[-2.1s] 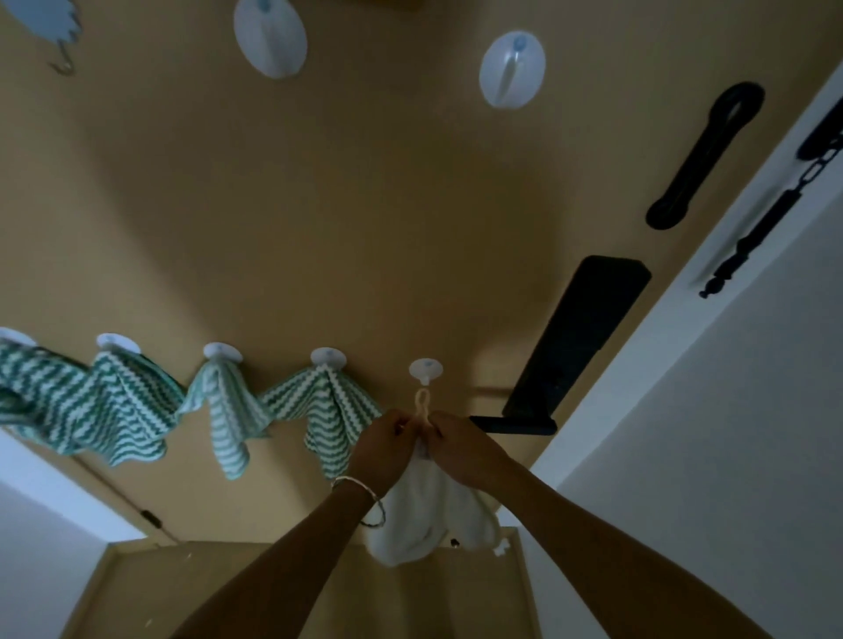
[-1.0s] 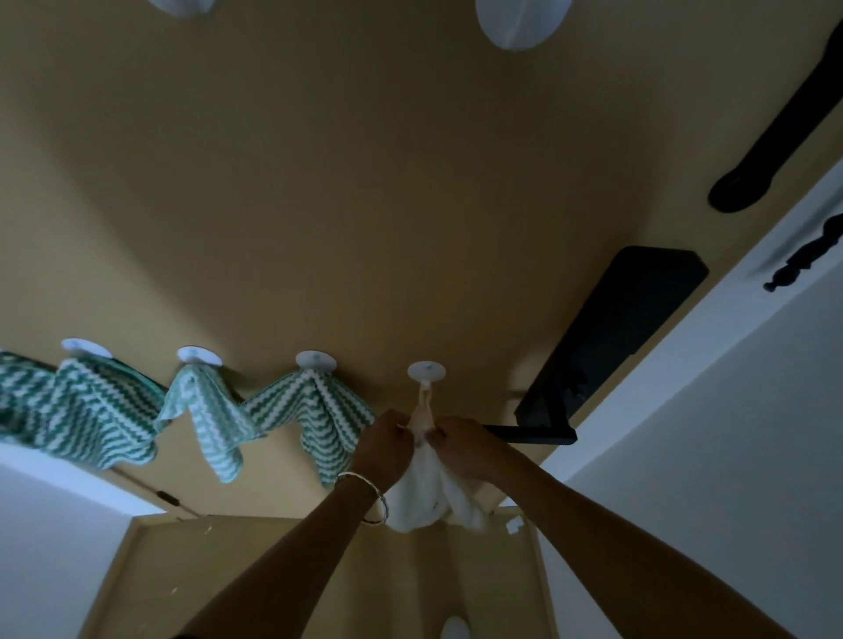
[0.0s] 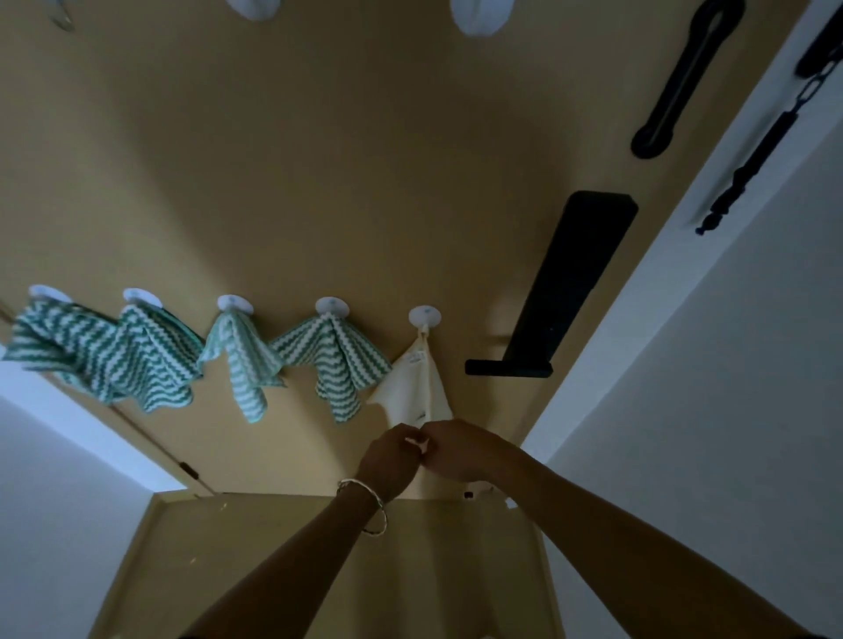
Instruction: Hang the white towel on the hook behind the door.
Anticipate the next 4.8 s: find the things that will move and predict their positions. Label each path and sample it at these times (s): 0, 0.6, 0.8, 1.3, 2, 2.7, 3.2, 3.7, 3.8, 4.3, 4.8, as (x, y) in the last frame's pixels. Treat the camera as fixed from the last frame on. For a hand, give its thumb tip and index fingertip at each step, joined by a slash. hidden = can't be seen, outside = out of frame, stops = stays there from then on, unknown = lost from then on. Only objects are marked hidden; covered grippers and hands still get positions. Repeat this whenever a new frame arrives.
left hand: (408, 455)/(421, 454) (468, 561)/(454, 528) (417, 614)/(400, 572) outside unknown
right hand: (421, 451)/(419, 442) (470, 541)/(450, 530) (426, 594)/(402, 575) outside unknown

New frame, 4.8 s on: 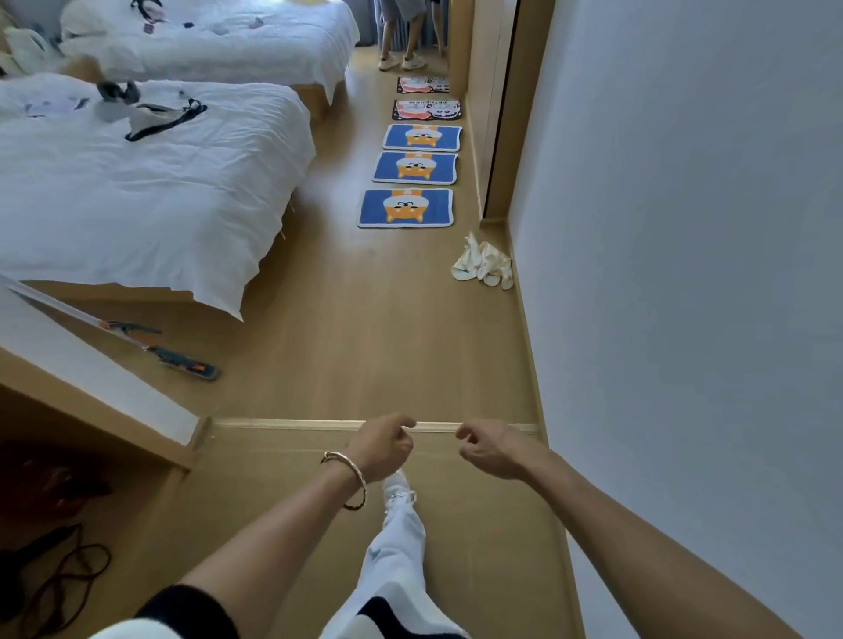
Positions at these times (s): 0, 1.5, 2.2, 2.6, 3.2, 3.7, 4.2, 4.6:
white towel with yellow trim: (468, 260) (468, 260) (468, 260) (468, 260) (468, 260) (468, 260) (472, 256) (468, 217)
left hand: (405, 431)/(416, 420) (398, 168)/(401, 172) (461, 130)/(464, 136) (462, 147)/(466, 153) (466, 200)/(468, 204) (467, 242)/(469, 245) (460, 245)/(461, 248) (461, 195)/(459, 197)
right hand: (464, 445)/(458, 435) (429, 164)/(425, 177) (484, 129)/(481, 138) (483, 146)/(481, 155) (480, 205)/(477, 211) (481, 242)/(478, 247) (474, 240)/(475, 246) (470, 197)/(472, 203)

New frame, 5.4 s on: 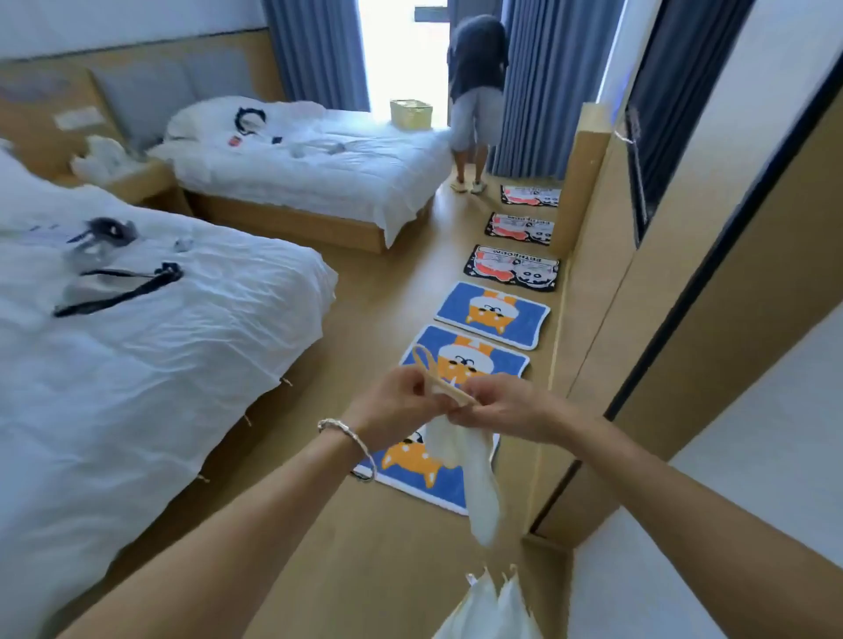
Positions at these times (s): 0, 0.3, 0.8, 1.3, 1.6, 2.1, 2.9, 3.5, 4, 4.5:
white towel with yellow trim: (464, 448) (330, 504) outside hidden hidden hidden hidden hidden hidden hidden
left hand: (462, 398)/(443, 414) (318, 470)/(301, 488) outside unknown
right hand: (446, 411)/(453, 419) (307, 466)/(324, 494) outside unknown

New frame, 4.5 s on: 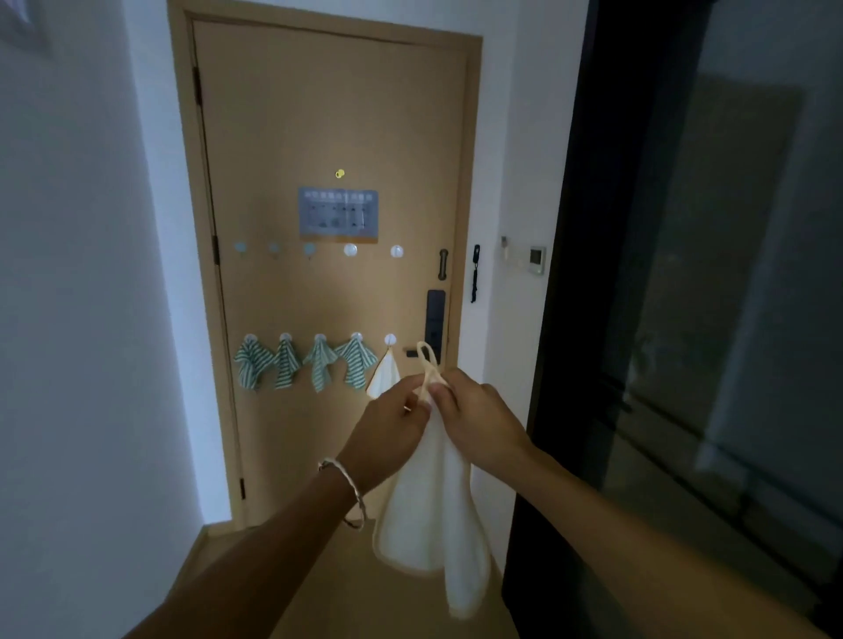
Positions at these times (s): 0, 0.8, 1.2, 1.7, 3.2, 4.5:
white towel with yellow trim: (432, 501) (381, 378) (386, 336) (401, 322) (406, 297) (395, 293)
left hand: (424, 390)/(439, 377) (379, 302)/(384, 306) (384, 275)/(387, 282) (395, 268)/(395, 275) (398, 247)/(396, 255) (379, 292)/(381, 291)
right hand: (434, 378)/(432, 390) (380, 300)/(384, 309) (384, 275)/(388, 282) (396, 267)/(399, 274) (399, 249)/(399, 252) (381, 296)/(381, 303)

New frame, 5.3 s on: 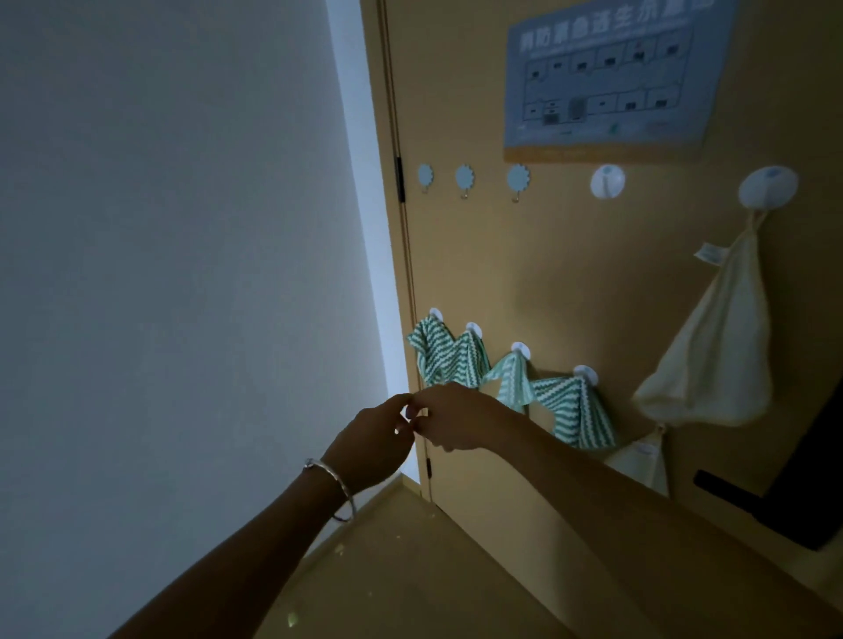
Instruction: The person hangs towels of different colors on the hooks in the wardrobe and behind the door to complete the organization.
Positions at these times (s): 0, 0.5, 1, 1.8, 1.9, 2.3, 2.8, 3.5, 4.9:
left hand: (411, 420)/(417, 396) outside unknown
right hand: (412, 414)/(407, 419) outside unknown

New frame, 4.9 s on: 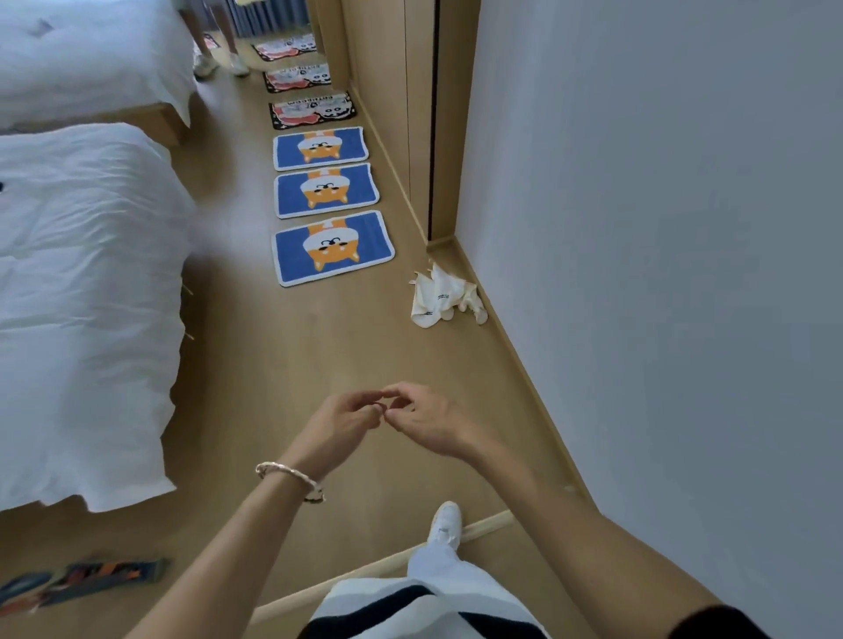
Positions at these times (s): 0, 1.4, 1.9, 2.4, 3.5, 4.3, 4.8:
white towel with yellow trim: (424, 300) (424, 300) (424, 300) (424, 300) (424, 300) (424, 270) (426, 196)
left hand: (381, 408)/(397, 398) (405, 168)/(416, 162) (417, 148)/(422, 154) (414, 195)/(418, 201) (416, 294)/(417, 295) (419, 262)/(423, 261) (414, 175)/(429, 177)
right hand: (386, 410)/(375, 394) (405, 169)/(400, 174) (421, 151)/(417, 160) (423, 190)/(419, 199) (426, 284)/(423, 288) (431, 260)/(428, 263) (423, 183)/(428, 187)

